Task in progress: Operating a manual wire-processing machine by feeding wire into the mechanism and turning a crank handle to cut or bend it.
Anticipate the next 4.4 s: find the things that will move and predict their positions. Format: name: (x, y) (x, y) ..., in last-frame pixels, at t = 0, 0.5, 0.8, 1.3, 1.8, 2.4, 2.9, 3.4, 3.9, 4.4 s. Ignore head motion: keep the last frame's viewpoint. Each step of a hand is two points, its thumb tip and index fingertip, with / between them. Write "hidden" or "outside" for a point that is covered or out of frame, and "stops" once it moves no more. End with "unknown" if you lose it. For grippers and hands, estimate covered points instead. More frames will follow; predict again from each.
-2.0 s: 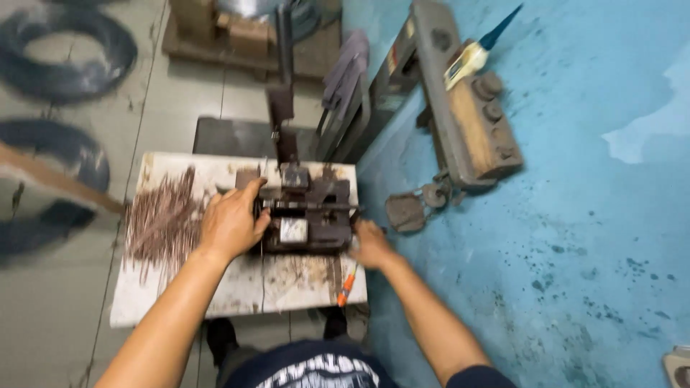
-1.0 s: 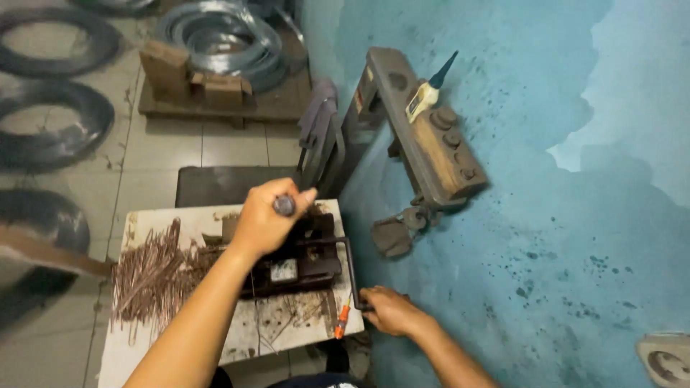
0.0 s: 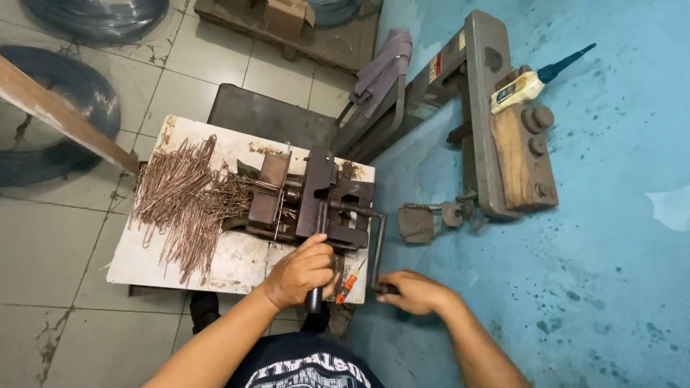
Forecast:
black clamp lever with tubular handle: (320, 231) (322, 228) (322, 229) (321, 227) (322, 227) (322, 226) (322, 224) (322, 223) (323, 220) (346, 113)
bent metal crank handle: (378, 250) (378, 199) (381, 249) (379, 212) (405, 185) (394, 245) (388, 183) (380, 213) (388, 249) (416, 270)
left hand: (340, 282)/(326, 281) (338, 281)/(326, 278) (339, 281)/(325, 278) (340, 279)/(327, 274) (340, 280)/(327, 276) (341, 279)/(326, 276) (343, 276)/(329, 274) (341, 276)/(328, 273) (348, 275)/(335, 270) (390, 85)/(370, 98)
right hand: (381, 300)/(377, 285) (375, 190)/(380, 185) (389, 304)/(386, 291) (377, 218)/(379, 214) (432, 179)/(446, 164) (407, 295)/(406, 282) (395, 160)/(391, 154) (371, 219)/(370, 219) (361, 268)/(374, 288) (389, 282)/(412, 300)

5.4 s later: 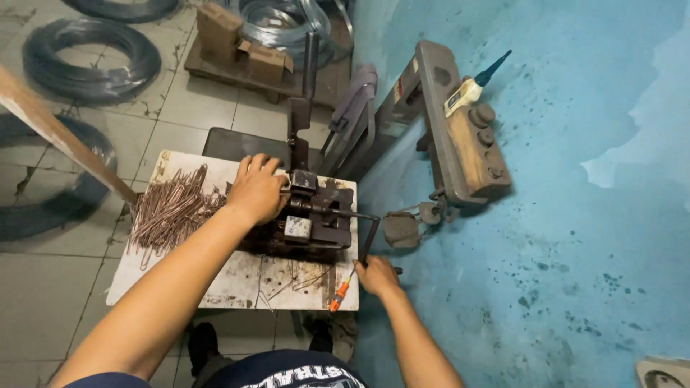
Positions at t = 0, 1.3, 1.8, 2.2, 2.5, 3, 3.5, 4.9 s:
bent metal crank handle: (369, 240) (355, 224) stops
copper-colored wire loop: hidden hidden hidden hidden hidden hidden (207, 271) (259, 245)
left hand: (285, 199)/(284, 184) (279, 207)/(280, 193) (185, 269)/(183, 263) (197, 280)/(194, 269) (195, 280)/(194, 277) (194, 279)/(190, 271) (210, 259)/(203, 250) (236, 243)/(237, 239)
right hand: (354, 262)/(365, 262) (257, 280)/(258, 270) (199, 278)/(207, 278) (209, 278)/(216, 279) (202, 278)/(209, 280) (202, 294)/(209, 296) (210, 294)/(216, 294) (281, 258)/(281, 256)

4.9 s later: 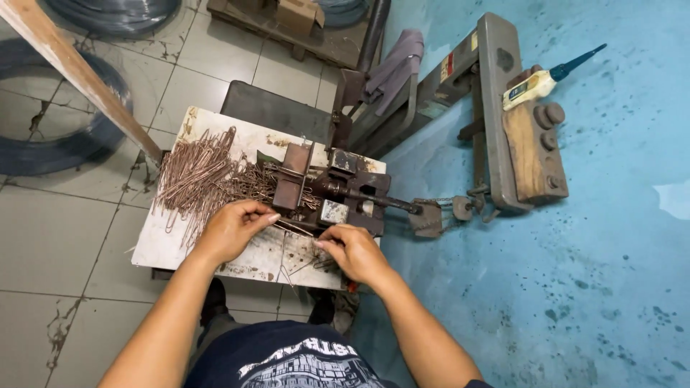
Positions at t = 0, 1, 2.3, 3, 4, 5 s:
black clamp lever with tubular handle: (363, 63) (363, 63) (363, 63) (363, 63) (352, 201) (340, 220)
bent metal crank handle: (408, 207) (408, 207) (395, 206) (386, 216) (396, 238) (396, 237)
copper-colored wire loop: (296, 227) (328, 184) hidden hidden hidden hidden
left hand: (273, 223)/(273, 218) (311, 200)/(310, 180) (299, 188)/(313, 173) (316, 182)/(315, 152) (405, 214)/(378, 215) (360, 265)/(349, 262)
right hand: (319, 244)/(318, 242) (346, 192)/(345, 190) (387, 213)/(387, 197) (370, 249)/(381, 226) (391, 284)/(390, 258) (397, 284)/(391, 272)

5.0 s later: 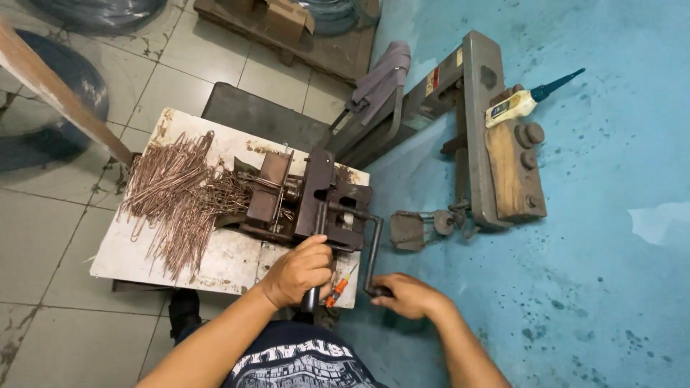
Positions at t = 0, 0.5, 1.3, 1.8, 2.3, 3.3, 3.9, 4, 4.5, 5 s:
black clamp lever with tubular handle: (319, 233) (321, 230) (321, 229) (322, 229) (322, 229) (322, 227) (361, 122) (359, 97) (343, 77) (348, 73)
bent metal crank handle: (374, 253) (376, 202) (376, 217) (401, 193) (373, 250) (368, 230) (398, 257) (395, 256) (384, 247) (388, 223)
left hand: (337, 282)/(325, 279) (337, 279)/(323, 278) (337, 276)/(324, 278) (339, 276)/(327, 278) (339, 274)/(325, 277) (342, 281)/(333, 273) (402, 110)/(376, 118) (394, 80)/(383, 64) (352, 80)/(345, 38) (208, 187)/(205, 177)
right hand: (375, 301)/(369, 288) (372, 194)/(370, 187) (379, 226)/(378, 222) (428, 179)/(433, 168) (364, 296)/(366, 284) (357, 258)/(359, 249) (374, 280)/(404, 301) (371, 277)/(391, 298) (367, 271)/(373, 268) (320, 274)/(322, 267)

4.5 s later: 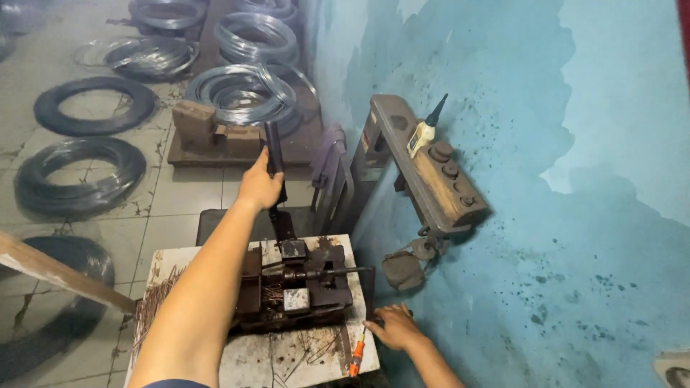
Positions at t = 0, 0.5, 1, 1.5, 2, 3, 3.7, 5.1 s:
bent metal crank handle: (372, 292) (369, 270) (369, 270) (369, 270) (369, 270) (369, 270) (369, 270) (357, 269)
copper-colored wire loop: hidden hidden hidden hidden (195, 352) (280, 307) (280, 270) hidden
left hand: (279, 173)/(264, 147) (200, 302)/(195, 295) (196, 357)/(192, 348) (199, 356)/(194, 354) (197, 358)/(195, 355) (246, 313)/(248, 312) (266, 294)/(264, 272) (260, 287)/(265, 274)
right hand: (365, 321)/(373, 316) (324, 342)/(325, 335) (203, 368)/(206, 357) (202, 361)/(207, 358) (186, 338)/(191, 336) (314, 310)/(310, 307) (301, 275)/(300, 273) (351, 276)/(350, 271)

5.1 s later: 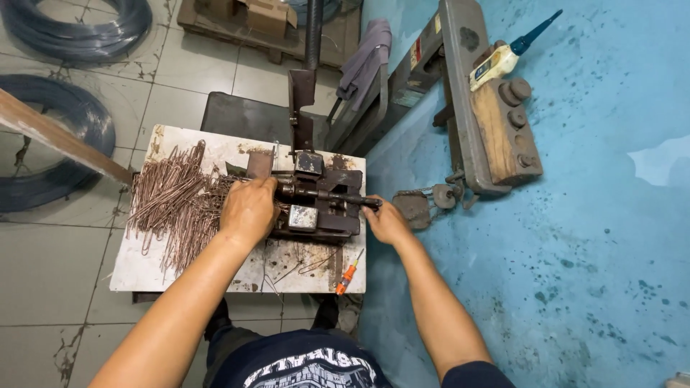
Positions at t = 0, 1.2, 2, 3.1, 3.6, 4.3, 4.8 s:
black clamp lever with tubular handle: (310, 63) (310, 63) (321, 161) (311, 219) stops
bent metal crank handle: (372, 203) (363, 215) (372, 239) (383, 234) (372, 201) (371, 188) (392, 184)
left hand: (266, 198)/(274, 185) (315, 64)/(289, 27) (362, 148)/(331, 161) (331, 265)/(318, 267) stops
right hand: (364, 209)/(364, 203) (348, 261)/(359, 225) (380, 285)/(380, 279) (399, 280)/(395, 269) (377, 209)/(375, 211) (367, 181)/(368, 180) (422, 175)/(423, 167)

